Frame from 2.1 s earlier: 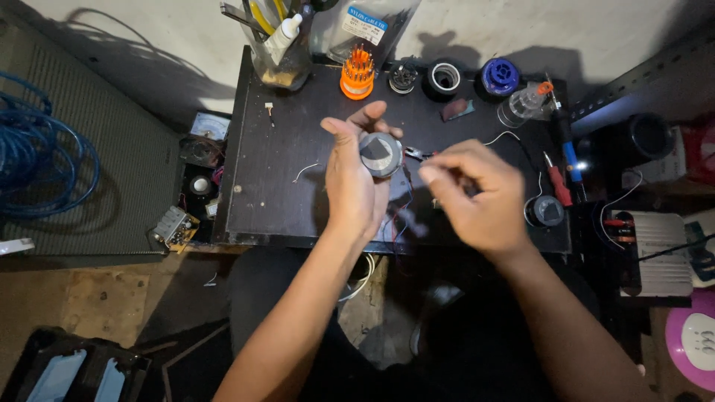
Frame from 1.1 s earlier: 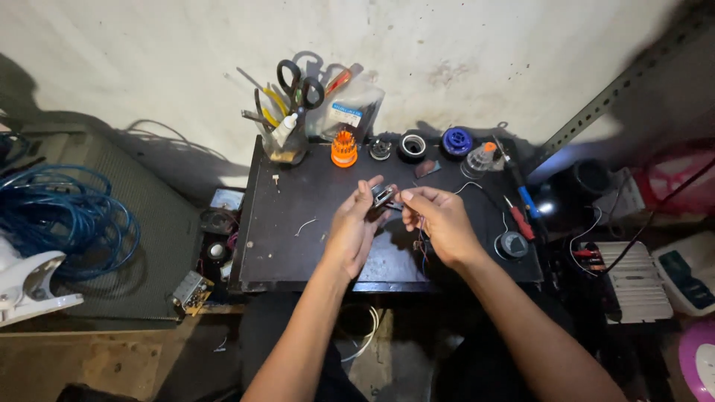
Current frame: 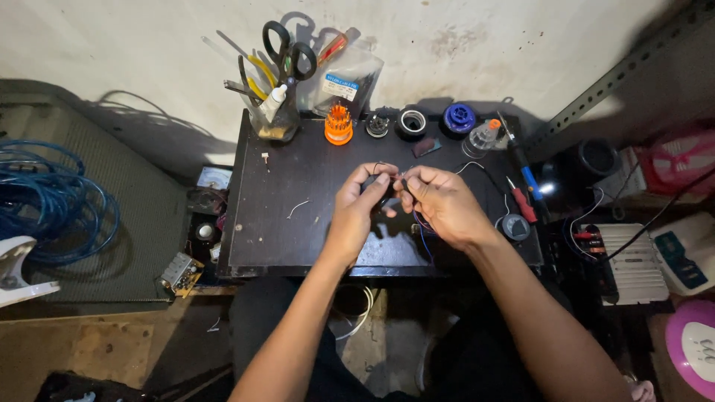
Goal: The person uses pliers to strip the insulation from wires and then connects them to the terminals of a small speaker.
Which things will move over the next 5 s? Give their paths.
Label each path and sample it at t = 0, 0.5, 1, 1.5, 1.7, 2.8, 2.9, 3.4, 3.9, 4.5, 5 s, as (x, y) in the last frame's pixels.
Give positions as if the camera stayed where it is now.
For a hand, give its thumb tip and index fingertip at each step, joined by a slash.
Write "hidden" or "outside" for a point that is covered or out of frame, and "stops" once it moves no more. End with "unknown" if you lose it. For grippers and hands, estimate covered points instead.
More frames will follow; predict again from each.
small round speaker with wires: (379, 190) (377, 192) (377, 190) (375, 191) (374, 192) (369, 195) (368, 194) (365, 197) (367, 198) (373, 202) (381, 203)
left hand: (385, 174)/(393, 168) (369, 168)/(387, 171) (370, 170)/(385, 173) (399, 190)/(394, 174) (401, 191)/(393, 173) (397, 197)/(396, 167) (396, 197)/(395, 166) (393, 202)/(388, 171) (393, 202)/(391, 169) (400, 209)/(402, 173) (408, 217)/(409, 178)
right hand: (407, 176)/(399, 175) (404, 179)/(395, 180) (402, 191)/(399, 169) (405, 180)/(403, 178) (408, 178)/(402, 177) (410, 184)/(404, 188) (411, 184)/(403, 189) (449, 157)/(445, 158) (412, 221)/(407, 222) (417, 200)/(410, 189) (416, 205)/(407, 206)

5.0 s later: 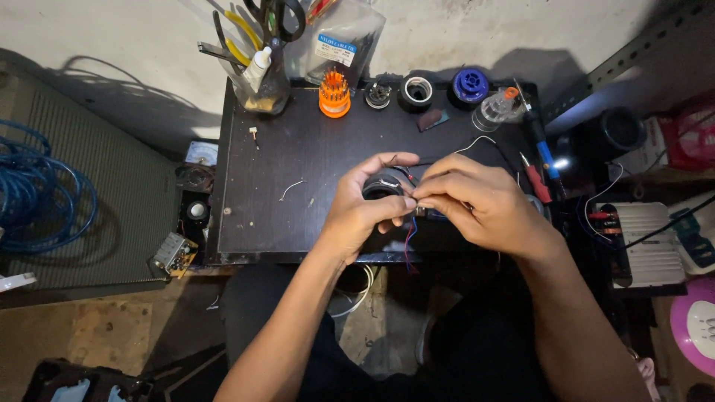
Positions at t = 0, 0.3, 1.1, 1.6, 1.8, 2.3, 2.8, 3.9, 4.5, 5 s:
small round speaker with wires: (383, 188) (383, 187) (382, 188) (377, 186) (375, 183) (372, 187) (382, 189) (382, 183) (372, 178) (374, 191)
left hand: (415, 205)/(416, 159) (413, 206)/(414, 160) (420, 193)/(405, 155) (423, 191)/(403, 154) (416, 186)/(398, 152) (414, 189)/(398, 148) (423, 199)/(411, 160) (375, 152)/(386, 158) (391, 159)/(395, 165) (374, 151)/(390, 164)
right hand: (424, 192)/(414, 194) (425, 197)/(416, 193) (427, 179)/(420, 181) (431, 174)/(425, 173) (429, 169)/(423, 169) (436, 168)/(429, 160) (430, 181)/(425, 183) (403, 180)/(405, 166) stops

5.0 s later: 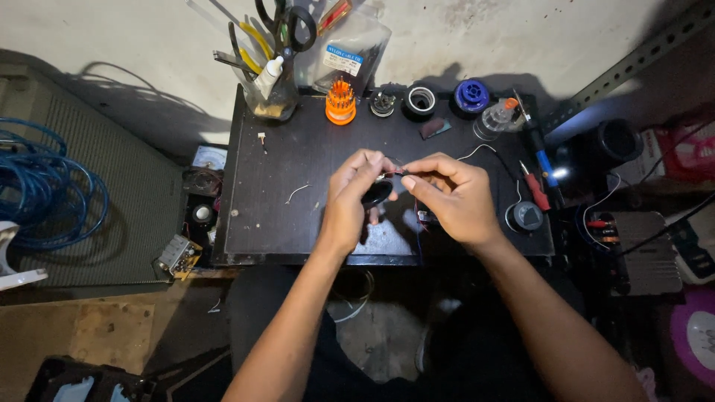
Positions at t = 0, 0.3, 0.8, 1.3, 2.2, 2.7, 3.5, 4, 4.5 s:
left hand: (377, 154)/(392, 167) (377, 155)/(390, 166) (382, 156)/(390, 173) (388, 158)/(392, 169) (391, 159)/(394, 170) (397, 164)/(399, 170) (396, 175)/(397, 169) stops
right hand: (406, 183)/(407, 171) (403, 182)/(406, 167) (409, 174)/(408, 165) (408, 179)/(415, 155) (402, 181)/(411, 160) (406, 178)/(411, 166) stops

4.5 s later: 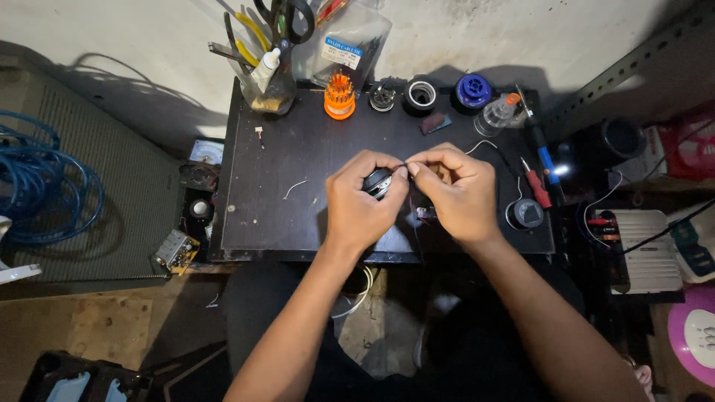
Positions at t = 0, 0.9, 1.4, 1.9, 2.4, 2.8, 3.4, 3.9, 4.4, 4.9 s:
small round speaker with wires: (378, 182) (370, 178) (368, 176) (376, 183) (379, 189) (381, 204) (379, 187) (393, 191) (379, 188) (380, 190)
left hand: (400, 168)/(400, 171) (396, 167)/(397, 165) (397, 169)/(397, 164) (406, 182)/(406, 176) (406, 193)/(408, 186) (403, 197)/(409, 196) (409, 191)/(409, 186) (411, 181)/(409, 181) (405, 192)/(410, 187) (406, 195)/(412, 189)
right hand: (415, 168)/(411, 163) (413, 167)/(414, 159) (410, 170)/(408, 166) (417, 180)/(413, 182) (415, 191)/(413, 188) (415, 195)/(410, 194) (418, 184)/(419, 188) (421, 183)/(416, 183) (428, 180)/(422, 177) (422, 184)/(418, 184)

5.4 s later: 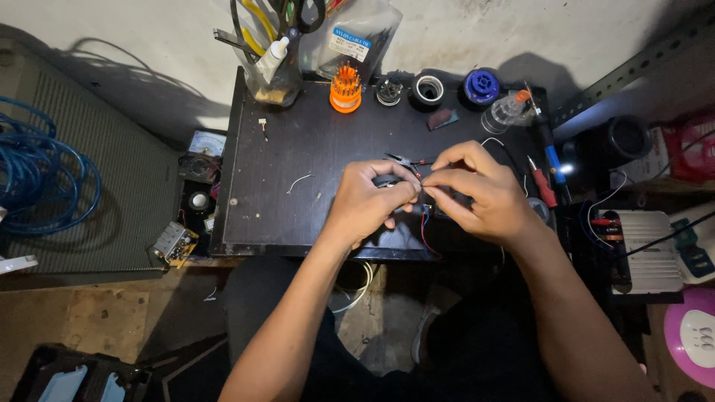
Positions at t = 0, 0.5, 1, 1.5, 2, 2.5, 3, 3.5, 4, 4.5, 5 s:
small round speaker with wires: (387, 186) (404, 199) (395, 192) (395, 196) (389, 193) (387, 209) (380, 199) (374, 188) (370, 185) (364, 175) (362, 173)
black and red handled pliers: (422, 169) (422, 169) (422, 169) (422, 169) (422, 169) (422, 169) (422, 169) (419, 164) (443, 156) (423, 175) (420, 173)
left hand: (414, 192)/(420, 185) (421, 189)/(423, 186) (420, 199)/(425, 194) (422, 205)/(423, 200) (415, 200)/(418, 197) (412, 199)/(416, 199) (400, 184)/(408, 184) (392, 174)/(399, 171) (386, 170)/(395, 169) (380, 162)/(387, 162) (377, 158)/(383, 157)
right hand: (429, 186)/(425, 184) (430, 189)/(429, 188) (436, 193)/(431, 187) (426, 198)/(424, 194) (433, 180)/(430, 174) (432, 194)/(421, 197) (420, 190)/(424, 156) (417, 171)/(430, 157) (451, 157)/(427, 139) (423, 180)/(412, 158) (422, 180)/(412, 157)

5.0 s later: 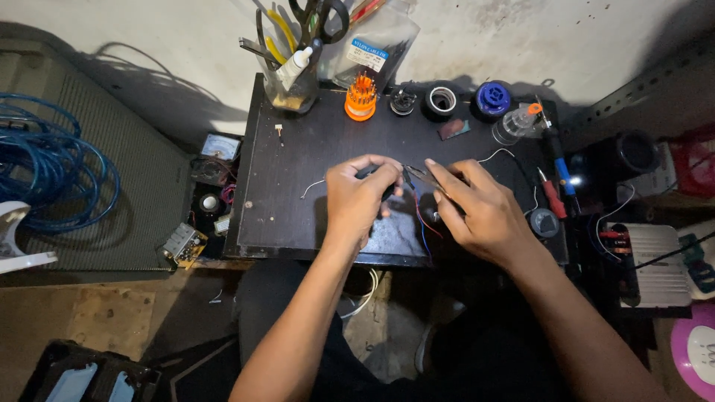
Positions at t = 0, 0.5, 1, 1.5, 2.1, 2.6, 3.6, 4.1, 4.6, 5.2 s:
small round speaker with wires: (380, 183) (382, 185) (383, 182) (417, 195) (392, 199) (392, 207) (394, 188) (393, 215) (395, 226) (392, 230)
black and red handled pliers: (437, 184) (437, 188) (438, 194) (451, 181) (477, 180) (456, 193) (437, 193) (478, 197) (463, 209) (458, 214)
left hand: (395, 169)/(401, 168) (399, 173)/(405, 171) (404, 175)/(406, 174) (424, 187)/(421, 186) (413, 179)/(415, 180) (413, 186)/(420, 185) (413, 181)/(417, 180) (415, 199)/(419, 197) (413, 218)/(417, 218) (412, 222)/(417, 223)
right hand: (439, 191)/(429, 169) (439, 193)/(428, 170) (436, 200)/(433, 189) (446, 178)/(474, 198) (477, 189)/(469, 159) (456, 197)/(447, 175) (448, 211)/(451, 217) (477, 202)/(469, 178) (462, 205)/(451, 187) (459, 210)/(447, 195)

